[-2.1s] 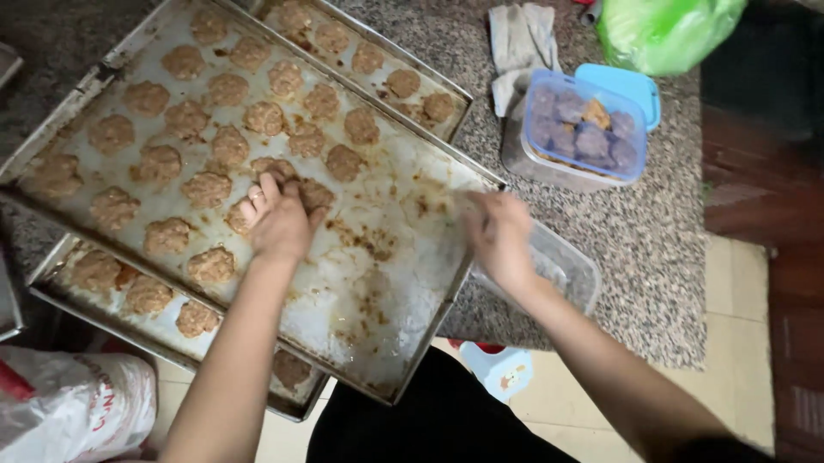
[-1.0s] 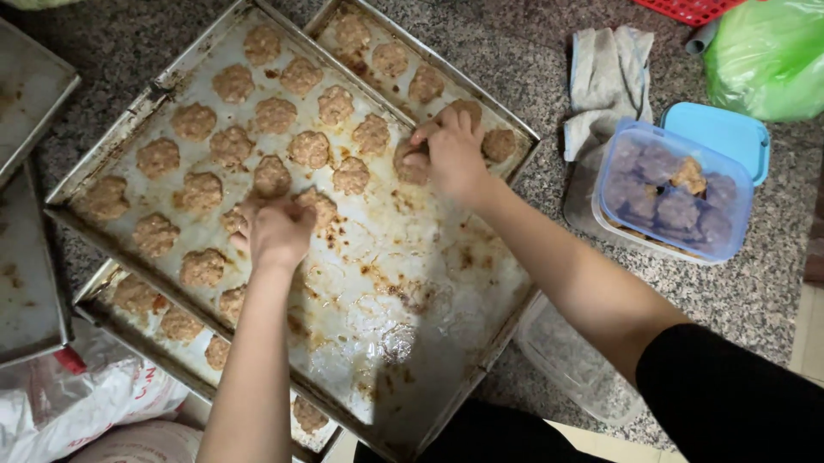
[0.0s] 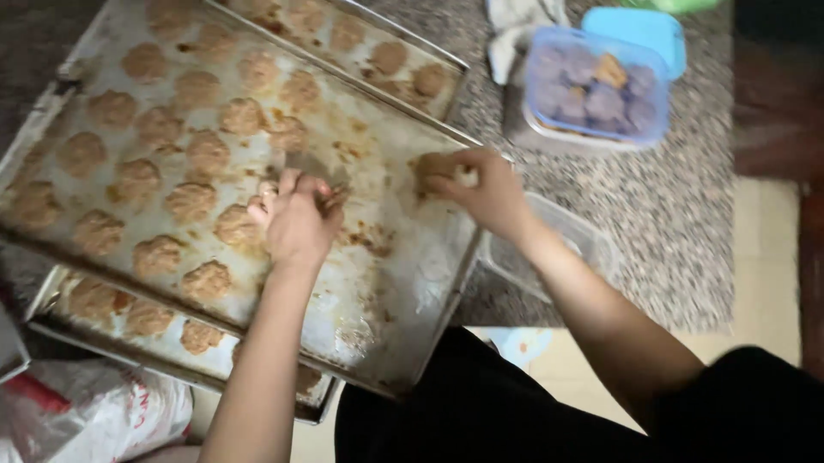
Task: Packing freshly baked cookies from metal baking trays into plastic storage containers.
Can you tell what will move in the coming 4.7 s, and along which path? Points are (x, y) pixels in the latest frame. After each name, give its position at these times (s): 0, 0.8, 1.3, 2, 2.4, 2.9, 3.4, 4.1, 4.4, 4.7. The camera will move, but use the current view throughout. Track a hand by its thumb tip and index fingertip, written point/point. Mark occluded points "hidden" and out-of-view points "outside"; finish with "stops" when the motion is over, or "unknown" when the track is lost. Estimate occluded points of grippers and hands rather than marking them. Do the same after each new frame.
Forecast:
round brown cookie: (434, 174) (494, 260) (501, 268) stops
round brown cookie: (328, 197) (487, 288) (513, 282) (520, 238) (535, 238) (540, 239) (538, 240) (535, 235) (531, 236) (528, 238)
left hand: (339, 210)/(326, 197) (488, 286)/(476, 292) (520, 290)/(503, 278) (516, 284)/(496, 268) (522, 289)/(507, 272) (526, 288)/(508, 272) (528, 287)/(508, 274) (527, 286)/(502, 276) (542, 287)/(532, 266) (551, 286)/(540, 267)
right hand: (423, 188)/(439, 170) (506, 261)/(511, 246) (526, 268)/(520, 256) (534, 243)/(526, 245) (544, 243)/(541, 252) (546, 249)/(545, 241) (553, 243)/(535, 229) (540, 251)/(549, 233) (538, 256)/(543, 235) (545, 257)/(543, 244)

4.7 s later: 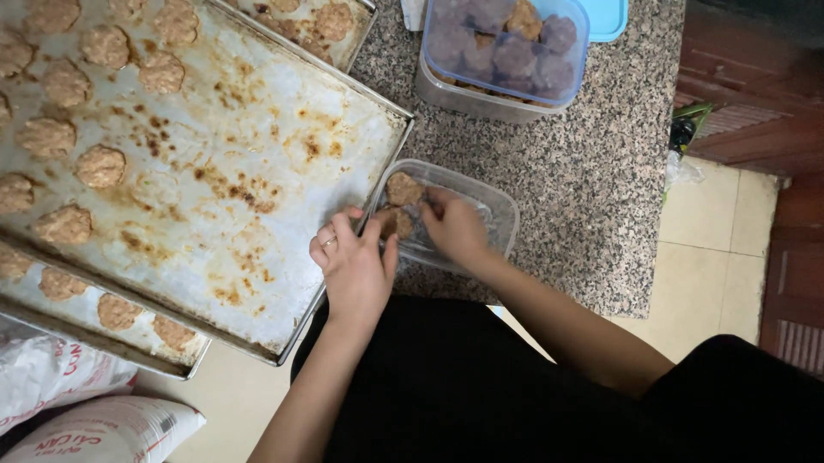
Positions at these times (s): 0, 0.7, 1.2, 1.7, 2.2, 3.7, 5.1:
round brown cookie: (404, 189) (381, 188) stops
round brown cookie: (100, 166) (100, 166) (100, 166) (91, 168) (27, 141) (419, 234) hidden
round brown cookie: (63, 225) (63, 225) (20, 224) outside outside (294, 251) (375, 241)
left hand: (398, 241)/(386, 220) (243, 254)/(204, 234) (59, 231)/(21, 229) (38, 234)/(20, 228) outside (315, 262)/(298, 261) (374, 246)/(355, 251)
right hand: (420, 211)/(426, 196) (402, 236)/(403, 223) (104, 181)/(105, 161) (62, 196)/(70, 163) outside (414, 247)/(416, 243) (388, 250)/(388, 235)

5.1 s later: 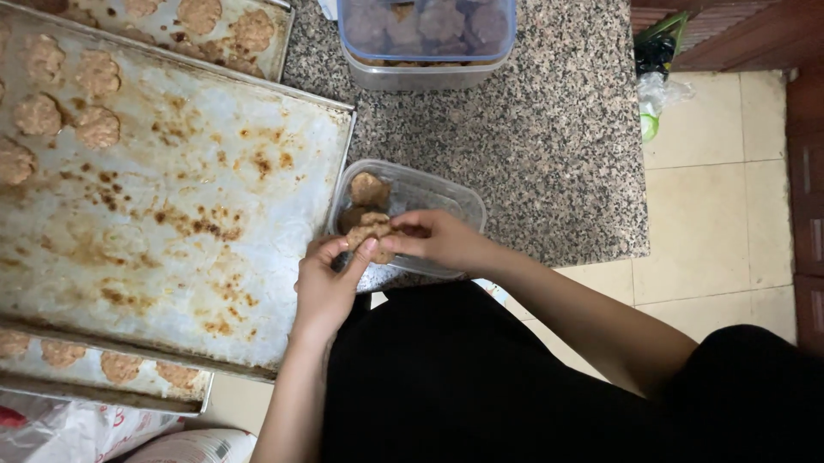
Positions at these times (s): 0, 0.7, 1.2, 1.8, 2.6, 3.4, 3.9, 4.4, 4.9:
round brown cookie: (371, 237) (406, 199) (406, 190) (416, 184) (406, 179) hidden hidden hidden hidden
round brown cookie: (97, 127) (97, 127) (97, 127) (97, 127) (97, 127) (97, 127) (97, 127) (87, 114) (111, 43)
round brown cookie: (12, 162) (12, 162) (12, 162) (12, 162) (12, 162) (12, 162) (12, 162) (26, 145) (29, 89)
left hand: (373, 242)/(357, 251) (334, 242)/(326, 240) (326, 248)/(315, 238) (314, 258)/(306, 246) (327, 257)/(316, 242) (247, 259)/(231, 245) (49, 218)/(37, 216) (41, 153)/outside (35, 102)/(27, 102)
right hand: (386, 243)/(385, 228) (410, 204)/(418, 194) (418, 199)/(421, 188) (428, 186)/(434, 179) (394, 186)/(420, 173) (376, 194)/(385, 174) (92, 126)/(122, 113) (79, 142)/(100, 108) (109, 47)/(124, 27)

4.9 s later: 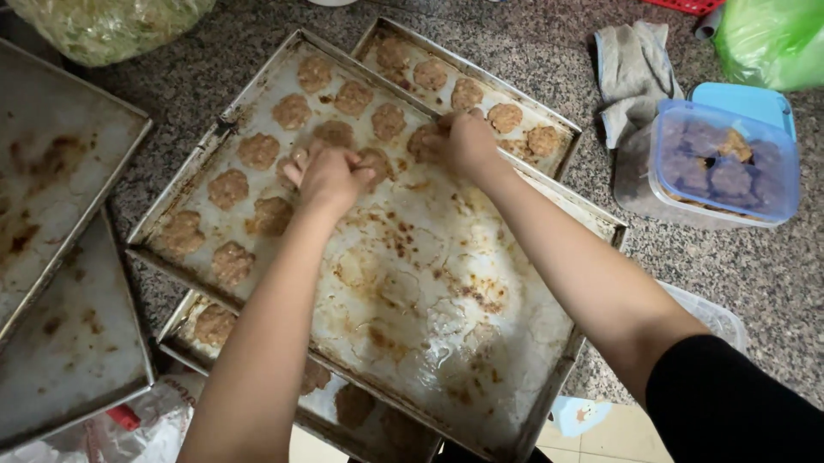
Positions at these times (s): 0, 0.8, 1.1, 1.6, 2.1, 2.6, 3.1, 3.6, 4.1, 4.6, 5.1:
round brown cookie: (427, 143) (402, 197) (400, 226) (682, 348) (642, 378) (638, 383) stops
round brown cookie: (371, 166) (368, 182) (371, 226) (520, 377) (634, 398) (688, 367) (680, 356) (687, 356) (689, 355) (690, 347) (682, 343)
left hand: (372, 176)/(361, 174) (374, 199)/(338, 174) (389, 240)/(360, 237) (541, 392)/(504, 381) (659, 417)/(615, 400) (715, 390)/(666, 365) (689, 356)/(648, 344) (688, 383)/(670, 344) (687, 383)/(690, 365) (680, 384)/(685, 367) (671, 386)/(662, 387)
right hand: (425, 145)/(437, 132) (393, 202)/(404, 188) (401, 239)/(412, 225) (702, 369)/(700, 348) (668, 376)/(676, 374) (785, 392)/(771, 371) (774, 394)/(760, 374) (759, 381)/(763, 347) (798, 368)/(797, 343) (763, 364)/(772, 339) (771, 362)/(775, 338)

